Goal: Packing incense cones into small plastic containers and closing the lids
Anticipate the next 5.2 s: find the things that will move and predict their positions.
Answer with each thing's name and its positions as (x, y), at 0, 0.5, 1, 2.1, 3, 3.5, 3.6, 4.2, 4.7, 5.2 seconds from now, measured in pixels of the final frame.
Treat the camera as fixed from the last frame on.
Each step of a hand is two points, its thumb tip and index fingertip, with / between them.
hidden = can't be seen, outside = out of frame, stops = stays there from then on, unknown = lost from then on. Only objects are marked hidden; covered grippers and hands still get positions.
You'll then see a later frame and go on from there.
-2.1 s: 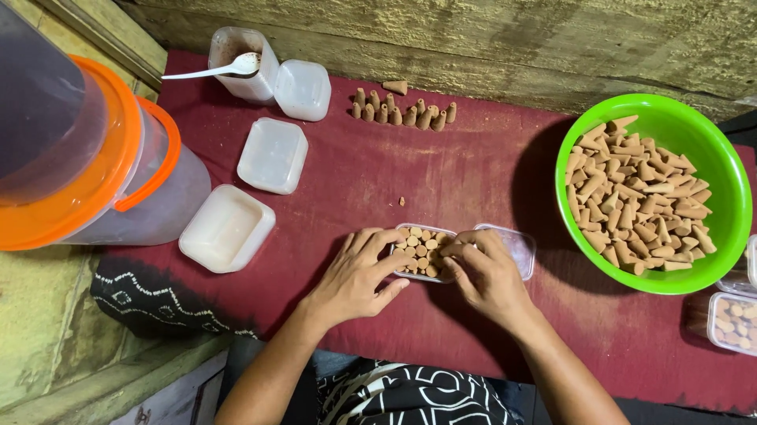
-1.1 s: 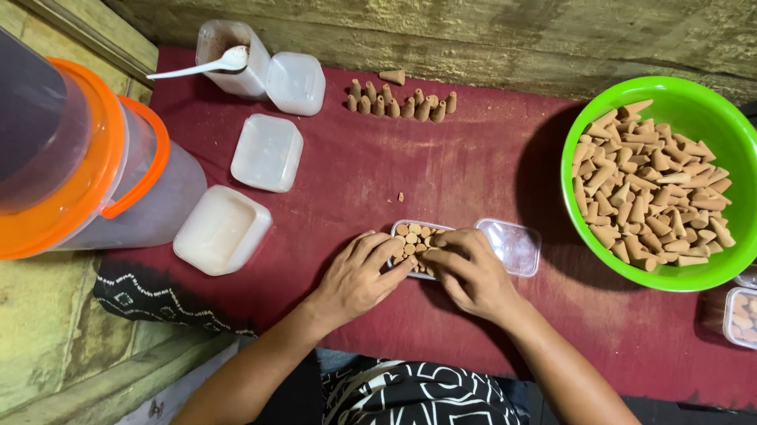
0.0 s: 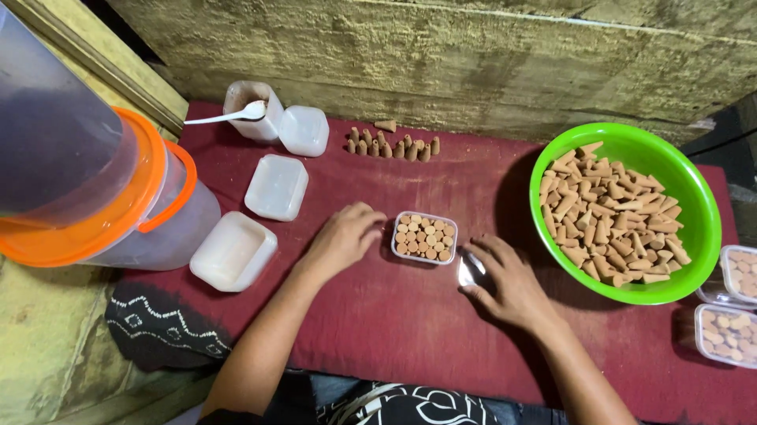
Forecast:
small clear plastic container of incense cones: (425, 237) (425, 237) (395, 278) (393, 276) (396, 276) (422, 238) (421, 236) (419, 237) (424, 238) (425, 235)
brown incense cone: hidden hidden hidden hidden hidden hidden hidden hidden (627, 226) (429, 238)
left hand: (377, 235)/(385, 222) (404, 263)/(419, 205) (373, 305)/(392, 251) (375, 213)/(372, 213) (380, 301)/(387, 242) (411, 263)/(418, 215) (409, 260)/(417, 215) (402, 261)/(417, 213) (407, 257)/(417, 247) (405, 250)/(414, 245)
right hand: (464, 290)/(464, 245) (471, 274)/(469, 239) (435, 229)/(431, 222) (534, 203)/(528, 192) (465, 252)/(462, 245) (562, 214)/(565, 208) (594, 200)/(593, 195) (576, 220)/(579, 211) (589, 212)/(591, 194) (423, 251)/(420, 240)

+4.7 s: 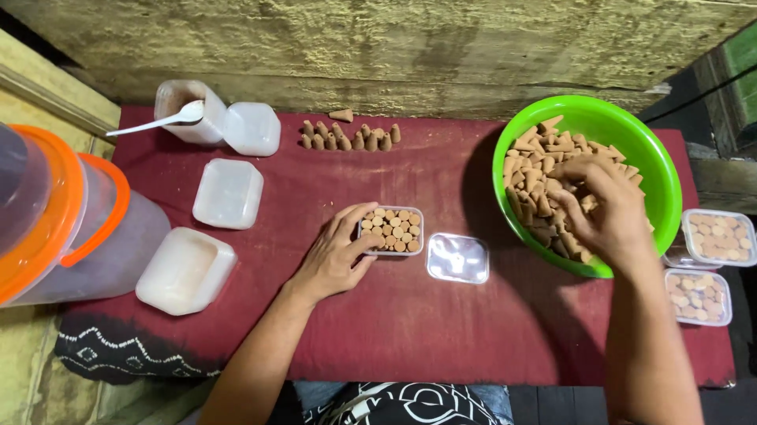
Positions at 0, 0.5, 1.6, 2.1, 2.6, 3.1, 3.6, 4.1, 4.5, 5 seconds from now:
brown incense cone: (588, 203) (392, 234) hidden hidden hidden hidden hidden hidden hidden hidden
left hand: (373, 254)/(381, 244) (369, 247)/(378, 242) (377, 256)/(376, 233) (383, 261)/(380, 205) (380, 263)/(387, 216) (376, 277)/(367, 201) (372, 235)/(377, 216) (365, 222)/(374, 214) (365, 217)/(375, 210) (365, 267)/(359, 212)
right hand: (551, 192)/(551, 173) (387, 249)/(382, 237) (400, 251)/(389, 221) (400, 249)/(397, 201) (382, 271)/(386, 208) (393, 263)/(392, 202) (385, 242)/(381, 222) (375, 230)/(383, 218) (372, 221)/(379, 222) (440, 272)/(441, 234)

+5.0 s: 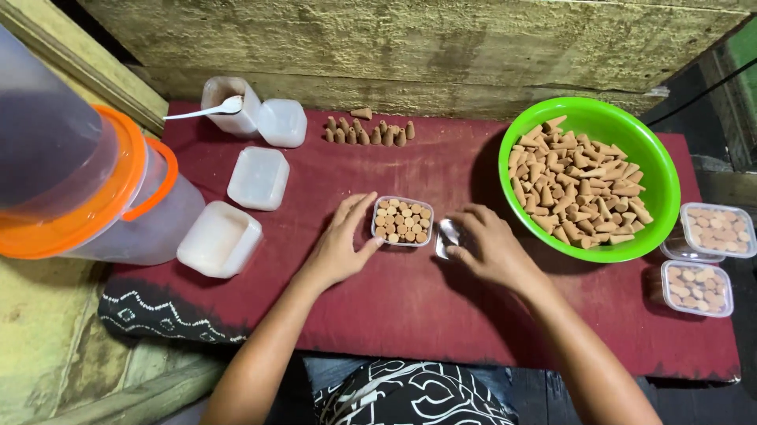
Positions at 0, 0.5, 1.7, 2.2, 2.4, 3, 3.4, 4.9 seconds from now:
clear plastic lid: (459, 241) (460, 242) (464, 254) (459, 242) (463, 247) (399, 217) (401, 217) (415, 218)
left hand: (378, 241)/(375, 191) (380, 244)/(386, 226) (380, 218)/(379, 231) (366, 216)/(369, 230) (360, 220)/(363, 226) (382, 227)/(379, 184) (376, 224)/(386, 185) (387, 228)/(388, 187)
right hand: (446, 249)/(449, 216) (452, 272)/(458, 226) (420, 236)/(431, 229) (454, 272)/(455, 216) (466, 276)/(469, 210) (407, 249)/(404, 187) (412, 235)/(410, 185) (437, 211)/(432, 194)

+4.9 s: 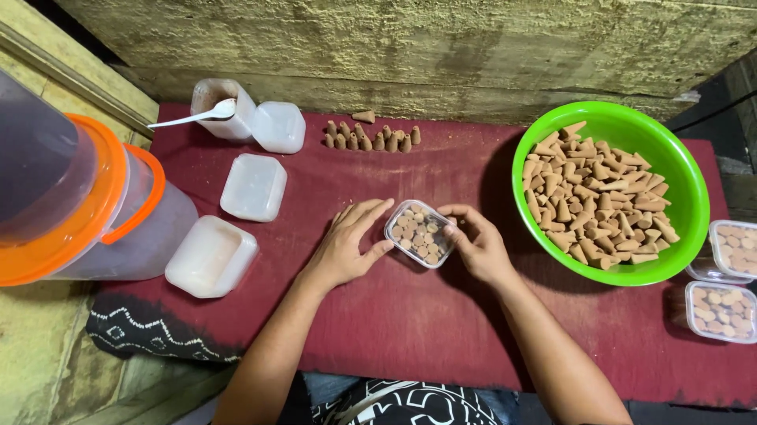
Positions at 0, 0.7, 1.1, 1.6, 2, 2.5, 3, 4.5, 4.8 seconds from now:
small clear plastic container of incense cones: (420, 234) (420, 234) (418, 228) (419, 232) (418, 230) (414, 229) stops
clear plastic lid: (421, 231) (469, 231) (459, 226) (470, 225) stops
left hand: (391, 247)/(393, 202) (395, 259)/(400, 211) (398, 248)/(396, 240) (402, 238)/(396, 230) (400, 232)/(396, 226) (392, 231)/(385, 225) (392, 251)/(415, 189) (395, 259)/(408, 204) (399, 267)/(415, 197)
right hand: (445, 227)/(440, 208) (491, 204)/(479, 201) (486, 207)/(473, 192) (424, 266)/(426, 210) (420, 263)/(429, 208) (417, 266)/(423, 208) (400, 245)/(396, 238) stops

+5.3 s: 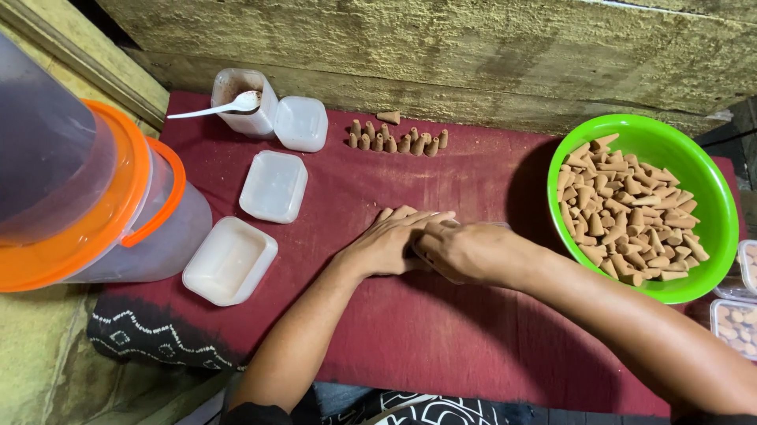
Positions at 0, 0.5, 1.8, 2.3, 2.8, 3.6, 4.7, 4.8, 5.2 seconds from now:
clear plastic lid: (497, 228) (497, 228) (431, 230) (431, 231) (427, 230) (430, 232) (429, 233) (424, 235) (421, 237)
left hand: (427, 272)/(449, 213) (430, 268)/(435, 206) (416, 242)/(421, 189) (416, 239)/(426, 201) (410, 240)/(421, 206) (398, 233)/(407, 192) (400, 249)/(408, 229) (405, 239)/(407, 237) (407, 235)/(411, 240)
right hand: (444, 253)/(429, 245) (626, 210)/(648, 163) (440, 272)/(447, 211) (457, 243)/(457, 202) (456, 242)/(455, 203) (430, 265)/(432, 205) (421, 266)/(422, 205) (419, 256)/(417, 211) (415, 243)/(418, 218)

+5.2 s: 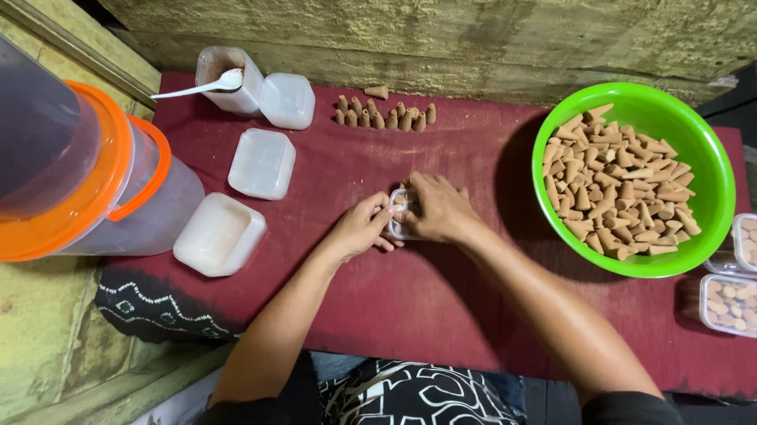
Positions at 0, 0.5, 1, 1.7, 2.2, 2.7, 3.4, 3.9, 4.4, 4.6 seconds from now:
small clear plastic container of incense cones: (412, 215) (413, 214) (413, 216) (424, 216) (430, 232) (425, 231) (424, 228) (417, 228) (418, 238) (417, 236)
clear plastic lid: (412, 213) (413, 211) (413, 213) (424, 215) (430, 238) (425, 235) (426, 240) (418, 238) stops
left hand: (392, 210)/(397, 215) (394, 208)/(397, 211) (394, 199)/(401, 197) (393, 197)/(398, 196) (406, 211)/(419, 192) (414, 209)/(423, 197) (420, 229)/(419, 196) (413, 227)/(412, 199) (408, 221)/(419, 192) (408, 216)/(415, 186)
right hand: (401, 219)/(405, 193) (400, 214)/(402, 188) (409, 191)/(413, 189) (447, 216)/(445, 202) (441, 226)/(445, 217) (420, 214)/(415, 196) (427, 224)/(421, 189) (418, 229)/(417, 195) (420, 225)/(416, 196) (416, 220)/(410, 195)

